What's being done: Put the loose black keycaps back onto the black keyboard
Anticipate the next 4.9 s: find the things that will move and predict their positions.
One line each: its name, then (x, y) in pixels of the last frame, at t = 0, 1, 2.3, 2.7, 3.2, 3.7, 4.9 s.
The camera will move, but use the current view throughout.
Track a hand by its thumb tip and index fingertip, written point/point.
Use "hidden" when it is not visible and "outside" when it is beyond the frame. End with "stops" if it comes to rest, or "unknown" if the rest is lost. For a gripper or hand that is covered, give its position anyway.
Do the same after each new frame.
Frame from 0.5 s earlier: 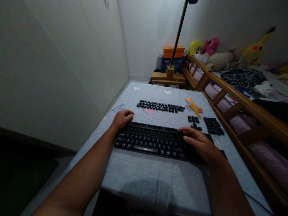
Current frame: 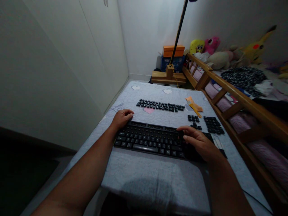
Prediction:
large black keycap: (181, 134) (179, 137) (178, 139) (181, 136) stops

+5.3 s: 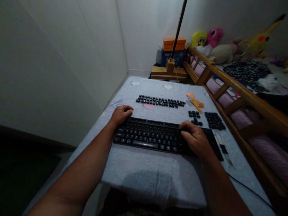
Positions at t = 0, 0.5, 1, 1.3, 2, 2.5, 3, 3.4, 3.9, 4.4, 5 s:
right hand: (183, 133)/(180, 131) (180, 132)/(179, 129) (180, 132)/(180, 132) (181, 132)/(181, 133) (178, 133)/(179, 129) (178, 133)/(177, 124) (176, 137)/(176, 126) (177, 137)/(178, 127) (178, 137)/(180, 128) (179, 135)/(184, 127) (182, 130)/(178, 126)

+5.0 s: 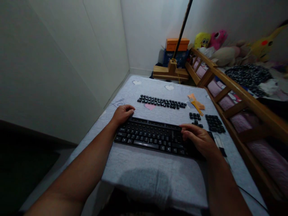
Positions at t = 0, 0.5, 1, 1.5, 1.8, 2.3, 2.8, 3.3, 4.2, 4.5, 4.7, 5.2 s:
large black keycap: (184, 130) (160, 124) (161, 124) (166, 122) (171, 127) (167, 132) (165, 133) (164, 132) stops
left hand: (134, 112)/(135, 111) (134, 112)/(135, 111) (134, 112)/(135, 111) (134, 110)/(135, 109) (138, 111)/(140, 110) (162, 130)/(164, 128) (163, 134)/(165, 133) (161, 133)/(163, 133) (161, 132)/(162, 131) stops
right hand: (183, 132)/(179, 127) (174, 133)/(172, 130) (162, 129)/(157, 122) (167, 125)/(163, 119) (175, 123)/(168, 126) (171, 124)/(165, 132) (166, 126)/(164, 136) (162, 140)/(163, 127) (163, 138)/(162, 127) stops

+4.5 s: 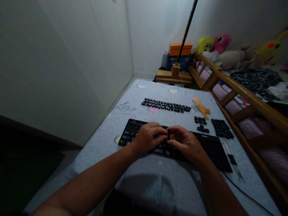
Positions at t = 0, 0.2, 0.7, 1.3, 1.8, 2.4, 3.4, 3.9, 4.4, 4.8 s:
large black keycap: (169, 136) (168, 136) (168, 135) (168, 135) (168, 134) (175, 135) (187, 142) stops
left hand: (166, 136)/(167, 135) (165, 136)/(167, 136) (165, 135)/(166, 136) (165, 136)/(166, 136) (165, 135)/(166, 136) (162, 130)/(163, 130) (135, 110)/(135, 110) stops
right hand: (168, 142)/(166, 131) (168, 142)/(166, 131) (168, 142)/(166, 131) (167, 142)/(166, 131) (167, 141)/(166, 131) (174, 141)/(173, 131) (189, 146)/(185, 139) (188, 146)/(185, 144) (189, 146)/(186, 145) (188, 145)/(184, 142)

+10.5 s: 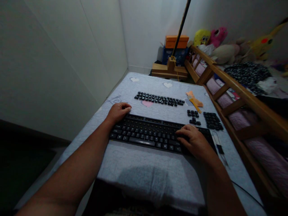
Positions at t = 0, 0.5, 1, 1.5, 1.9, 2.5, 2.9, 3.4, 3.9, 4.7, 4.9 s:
right hand: (180, 136)/(175, 135) (178, 137)/(174, 136) (179, 137)/(175, 136) (179, 138)/(177, 136) (179, 138)/(177, 137) (181, 136)/(178, 133) (179, 137)/(176, 133) (180, 137)/(176, 134) (180, 136)/(177, 134) (185, 121)/(184, 120) (182, 112)/(180, 110)

